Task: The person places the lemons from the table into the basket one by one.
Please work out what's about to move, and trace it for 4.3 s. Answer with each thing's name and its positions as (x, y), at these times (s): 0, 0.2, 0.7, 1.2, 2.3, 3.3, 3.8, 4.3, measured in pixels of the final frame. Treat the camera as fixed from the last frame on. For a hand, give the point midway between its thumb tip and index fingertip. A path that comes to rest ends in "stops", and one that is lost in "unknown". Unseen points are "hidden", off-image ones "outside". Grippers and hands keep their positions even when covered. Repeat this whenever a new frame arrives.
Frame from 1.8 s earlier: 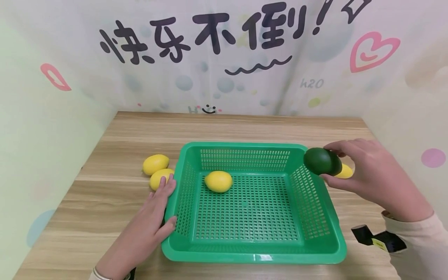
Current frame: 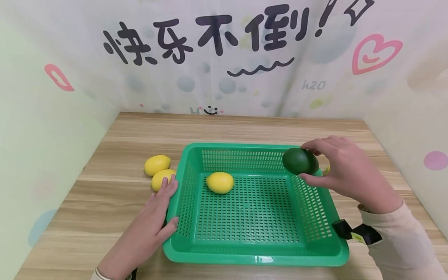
dark green lemon: (300, 162) (297, 162) (290, 163) (282, 165) (272, 168) (265, 170) (256, 174) (250, 179)
right hand: (301, 165) (299, 165) (292, 165) (284, 167) (273, 170) (265, 171) (257, 176) (249, 179)

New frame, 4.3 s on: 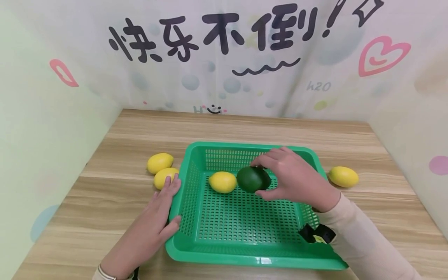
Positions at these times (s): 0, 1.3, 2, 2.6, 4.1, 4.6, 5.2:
dark green lemon: (253, 180) (239, 187) (232, 194) (229, 197) (225, 204) stops
right hand: (253, 180) (240, 188) (233, 194) (231, 198) (226, 205) stops

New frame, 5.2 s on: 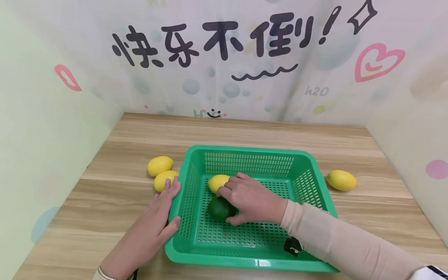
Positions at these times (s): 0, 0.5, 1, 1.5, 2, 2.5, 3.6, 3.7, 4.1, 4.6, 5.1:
right hand: (223, 209) (223, 210) (224, 209) (223, 209) (223, 208) (225, 206) (244, 193) (248, 192) (250, 195) (259, 193) (268, 193)

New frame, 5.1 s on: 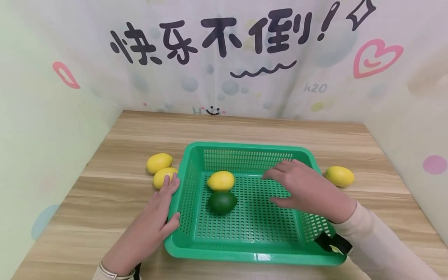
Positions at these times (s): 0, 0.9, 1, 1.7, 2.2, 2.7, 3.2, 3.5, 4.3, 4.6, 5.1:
right hand: (267, 189) (291, 184) (295, 185) (311, 185) (316, 185) (328, 178) (332, 176) (335, 174) (339, 171) stops

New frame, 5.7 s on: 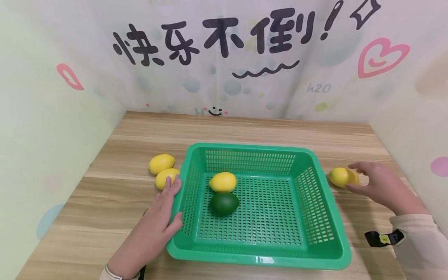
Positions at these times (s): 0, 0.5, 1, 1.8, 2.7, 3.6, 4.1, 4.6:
yellow lemon: (343, 177) (343, 177) (343, 177) (343, 177) (354, 172) (360, 165) (359, 163) (356, 161)
right hand: (345, 178) (345, 179) (345, 178) (344, 180) (355, 176) (361, 167) (361, 167) (359, 164)

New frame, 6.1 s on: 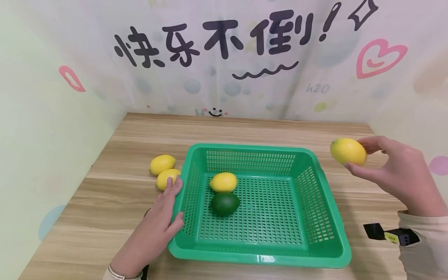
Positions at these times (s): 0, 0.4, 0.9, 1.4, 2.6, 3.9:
yellow lemon: (348, 152) (346, 150) (339, 147) (332, 144) (308, 144) (289, 150)
right hand: (352, 157) (349, 156) (342, 153) (336, 150) (311, 149) (291, 154)

